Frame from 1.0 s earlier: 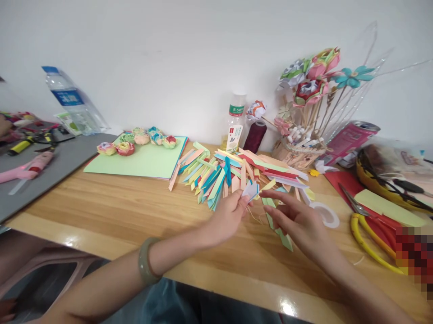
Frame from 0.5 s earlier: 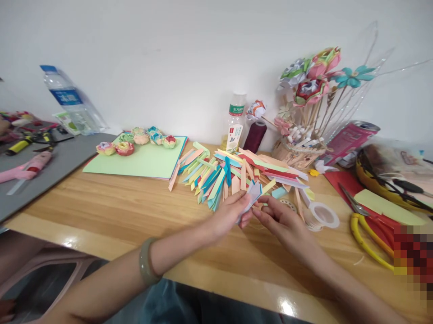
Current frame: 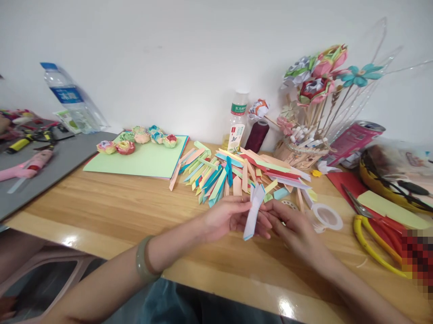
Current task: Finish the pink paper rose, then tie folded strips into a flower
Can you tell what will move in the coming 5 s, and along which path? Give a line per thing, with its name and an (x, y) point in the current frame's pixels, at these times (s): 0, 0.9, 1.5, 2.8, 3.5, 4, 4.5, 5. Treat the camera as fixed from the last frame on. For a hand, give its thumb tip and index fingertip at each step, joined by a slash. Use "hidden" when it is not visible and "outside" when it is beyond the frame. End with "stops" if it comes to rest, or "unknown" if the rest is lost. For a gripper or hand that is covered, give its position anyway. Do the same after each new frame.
bundle of folded blue and lavender paper strips: (254, 212) (251, 211) (253, 228) (250, 230) (250, 230) (250, 231) stops
thin cream string: (258, 210) (256, 209) hidden (252, 224) (252, 225) (251, 225) hidden hidden
left hand: (255, 200)/(264, 212) (257, 207)/(260, 206) (250, 219)/(253, 217) (252, 238)/(251, 229) (253, 238)/(249, 228) (253, 240)/(253, 225) (251, 270)/(268, 207) (251, 265)/(264, 210)
right hand: (265, 213)/(261, 219) (264, 212)/(255, 213) (264, 221)/(255, 225) (256, 228)/(252, 233) (256, 227)/(252, 232) stops

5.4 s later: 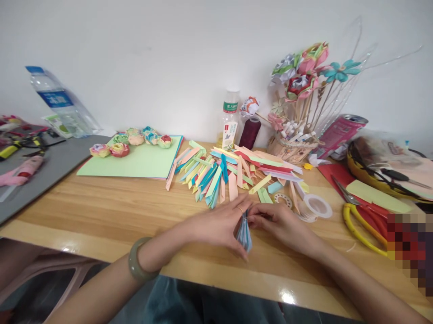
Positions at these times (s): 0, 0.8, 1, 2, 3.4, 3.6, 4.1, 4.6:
bundle of folded blue and lavender paper strips: (245, 225) (249, 232) (250, 234) (252, 242) (254, 236) (252, 235) (254, 238) (255, 241)
thin cream string: hidden (252, 220) (253, 216) hidden (252, 215) (253, 210) (256, 216) (257, 221)
left hand: (248, 254)/(260, 203) (252, 226)/(248, 228) (251, 224)/(247, 223) (256, 234)/(255, 232) (253, 223)/(258, 228) (253, 220)/(251, 212) (257, 222)/(254, 216) (265, 232)/(262, 228)
right hand: (250, 217)/(249, 225) (251, 222)/(250, 227) (251, 219)/(251, 224) (255, 212)/(251, 216) (259, 218)/(253, 213) (266, 227)/(256, 210) (267, 212)/(266, 220) (268, 217)/(261, 220)

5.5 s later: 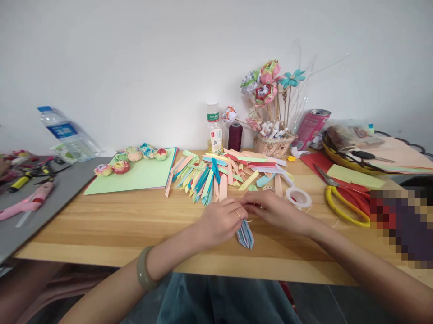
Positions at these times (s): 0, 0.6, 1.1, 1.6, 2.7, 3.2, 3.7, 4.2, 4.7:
bundle of folded blue and lavender paper strips: (244, 229) (238, 222) (236, 220) (237, 221) (242, 215) (240, 217) (240, 218) (240, 223) (241, 229)
thin cream string: (248, 220) (242, 217) (240, 215) (238, 218) (243, 218) (242, 216) (242, 217) (243, 221) (238, 215)
left hand: (242, 217)/(244, 220) (238, 214)/(239, 217) (226, 215)/(228, 218) (226, 218)/(225, 220) (236, 214)/(229, 212) (236, 209)/(228, 210) (234, 209)/(227, 209) (241, 213)/(234, 213) (228, 213)/(225, 219)
right hand: (245, 206)/(239, 212) (244, 215)/(242, 219) (258, 212)/(259, 221) (257, 212)/(261, 223) (263, 200)/(266, 210) (256, 203)/(262, 214) (257, 206)/(265, 218) (249, 214)/(248, 221) (242, 215)/(247, 227)

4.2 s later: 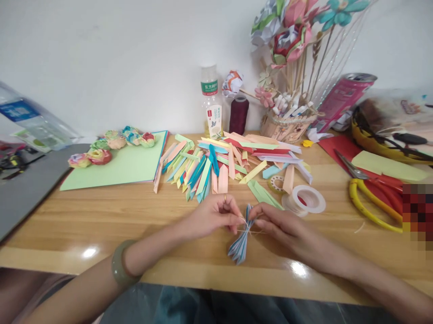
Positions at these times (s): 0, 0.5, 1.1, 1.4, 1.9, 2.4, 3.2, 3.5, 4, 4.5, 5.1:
bundle of folded blue and lavender paper strips: (244, 233) (245, 238) (245, 243) (245, 233) (244, 235) (242, 238) (247, 231) (243, 238) (240, 237) (242, 245) (242, 241)
thin cream string: (247, 229) (240, 219) (250, 222) (255, 221) (249, 229) (249, 229) (248, 215) (246, 218) (248, 221) (248, 225) (248, 230)
left hand: (246, 220)/(235, 218) (229, 216)/(224, 223) (251, 234)/(254, 239) (249, 234)/(251, 237) (249, 232)/(245, 233) (250, 229)/(244, 229) (247, 212)/(240, 217) (247, 212)/(241, 215) (249, 217)/(246, 209) (248, 228)/(249, 228) (243, 220)/(241, 222)
right hand: (255, 222)/(253, 228) (246, 221)/(252, 234) (249, 214)/(256, 224) (288, 182)/(280, 170) (257, 237)/(252, 231) (264, 233)/(270, 250) (253, 209)/(260, 228) (247, 207)/(255, 226) (257, 211)/(263, 231) (241, 196)/(249, 216) (249, 229)/(232, 221)

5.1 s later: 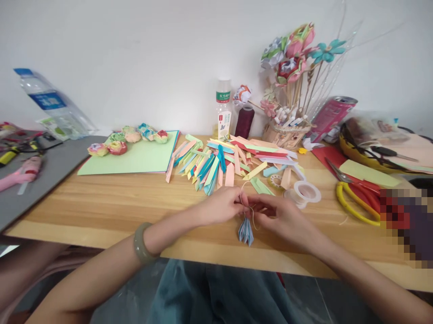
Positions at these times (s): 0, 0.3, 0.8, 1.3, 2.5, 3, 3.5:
bundle of folded blue and lavender paper strips: (246, 223) (246, 223) (245, 224) (245, 223) (239, 219) (244, 207) (245, 203)
thin cream string: (251, 214) (247, 208) (251, 206) (246, 207) (248, 214) stops
right hand: (252, 212)/(238, 206) (249, 210)/(244, 211) (252, 206)/(251, 217) (257, 213)/(246, 210) (249, 211)/(248, 222) (246, 209)/(246, 218) (246, 206)/(247, 218)

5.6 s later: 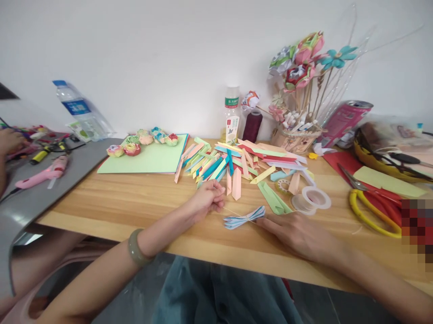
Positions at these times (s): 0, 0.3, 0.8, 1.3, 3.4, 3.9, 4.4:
bundle of folded blue and lavender paper strips: (246, 218) (250, 219) (254, 216) (256, 196) (229, 161) (230, 159) (237, 150)
thin cream string: (246, 218) (255, 215) (257, 206) (258, 194) hidden hidden hidden
scissors with yellow and red handles: (369, 201) (369, 201) (369, 201) (369, 201) hidden hidden (417, 254)
left hand: (226, 189)/(219, 191) (251, 191)/(243, 194) (255, 174)/(259, 175) (270, 208)/(266, 196) (239, 163)/(239, 158) (240, 161)/(240, 155) (249, 154)/(248, 149)
right hand: (268, 227)/(258, 228) (267, 213)/(261, 220) (265, 198)/(258, 208) (282, 174)/(275, 185) unknown

